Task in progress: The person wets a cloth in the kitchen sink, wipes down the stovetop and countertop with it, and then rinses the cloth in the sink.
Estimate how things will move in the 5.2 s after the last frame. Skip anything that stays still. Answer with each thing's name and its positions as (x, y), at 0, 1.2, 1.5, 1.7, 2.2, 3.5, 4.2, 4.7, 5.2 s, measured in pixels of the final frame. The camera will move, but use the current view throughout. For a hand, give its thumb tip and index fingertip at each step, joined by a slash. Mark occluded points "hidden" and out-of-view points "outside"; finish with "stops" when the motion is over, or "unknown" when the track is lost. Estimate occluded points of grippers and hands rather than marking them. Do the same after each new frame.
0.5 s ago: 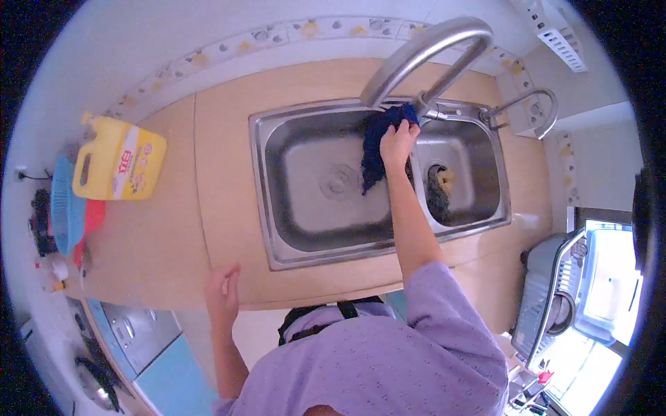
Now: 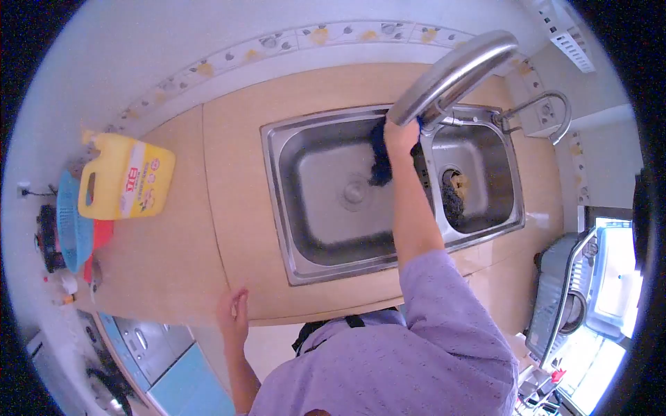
dark blue cloth: (381, 151) (395, 207) (365, 178) (364, 168) (380, 218) (353, 195) (354, 198) (359, 198) (362, 206)
left hand: (242, 297)/(243, 292) (309, 285)/(307, 272) (339, 236)/(340, 222) (358, 215)/(359, 204) (363, 211)/(363, 200) (318, 231)/(318, 229) (326, 211)/(314, 197) (337, 205)/(339, 195) (342, 206)/(334, 208)
right hand: (383, 115)/(395, 118) (412, 197)/(417, 175) (386, 213)/(383, 192) (379, 228)/(374, 206) (387, 208)/(387, 201) (386, 225)/(385, 221) (382, 202)/(383, 171) (377, 196)/(378, 185) (365, 189)/(373, 193)

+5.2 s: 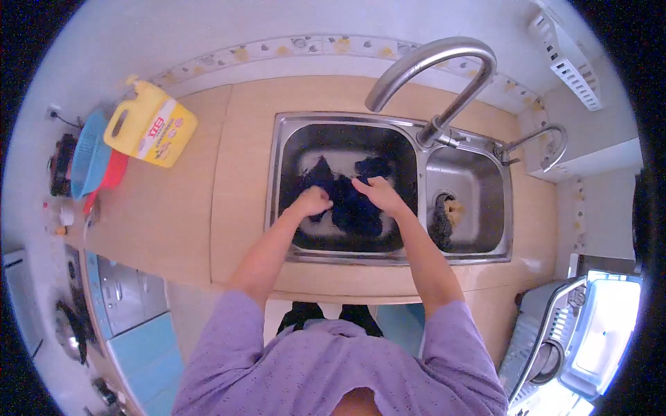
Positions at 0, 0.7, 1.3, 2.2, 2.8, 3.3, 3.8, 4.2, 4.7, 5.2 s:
dark blue cloth: (350, 203) (358, 213) (373, 171) (346, 189) (357, 219) (353, 198) (312, 203) (303, 193) (293, 176) (326, 204)
gray scouring rag: (440, 222) (440, 222) (440, 222) (440, 222) (440, 222) (444, 225) (455, 217) (350, 195) (365, 192) hidden
left hand: (332, 200)/(325, 201) (324, 210)/(322, 203) (260, 130)/(256, 107) (319, 192)/(316, 188) (382, 168)/(378, 127) (307, 154)/(325, 125) (271, 155)/(286, 126) (262, 148)/(276, 110) (252, 146)/(268, 141) (302, 157)/(326, 153)
right hand: (354, 185)/(361, 192) (396, 190)/(394, 193) (492, 141)/(476, 151) (372, 184)/(370, 184) (408, 168)/(384, 138) (443, 230)/(448, 227) (461, 224)/(461, 219) (367, 207)/(363, 202) (329, 184)/(316, 185) (336, 204)/(326, 196)

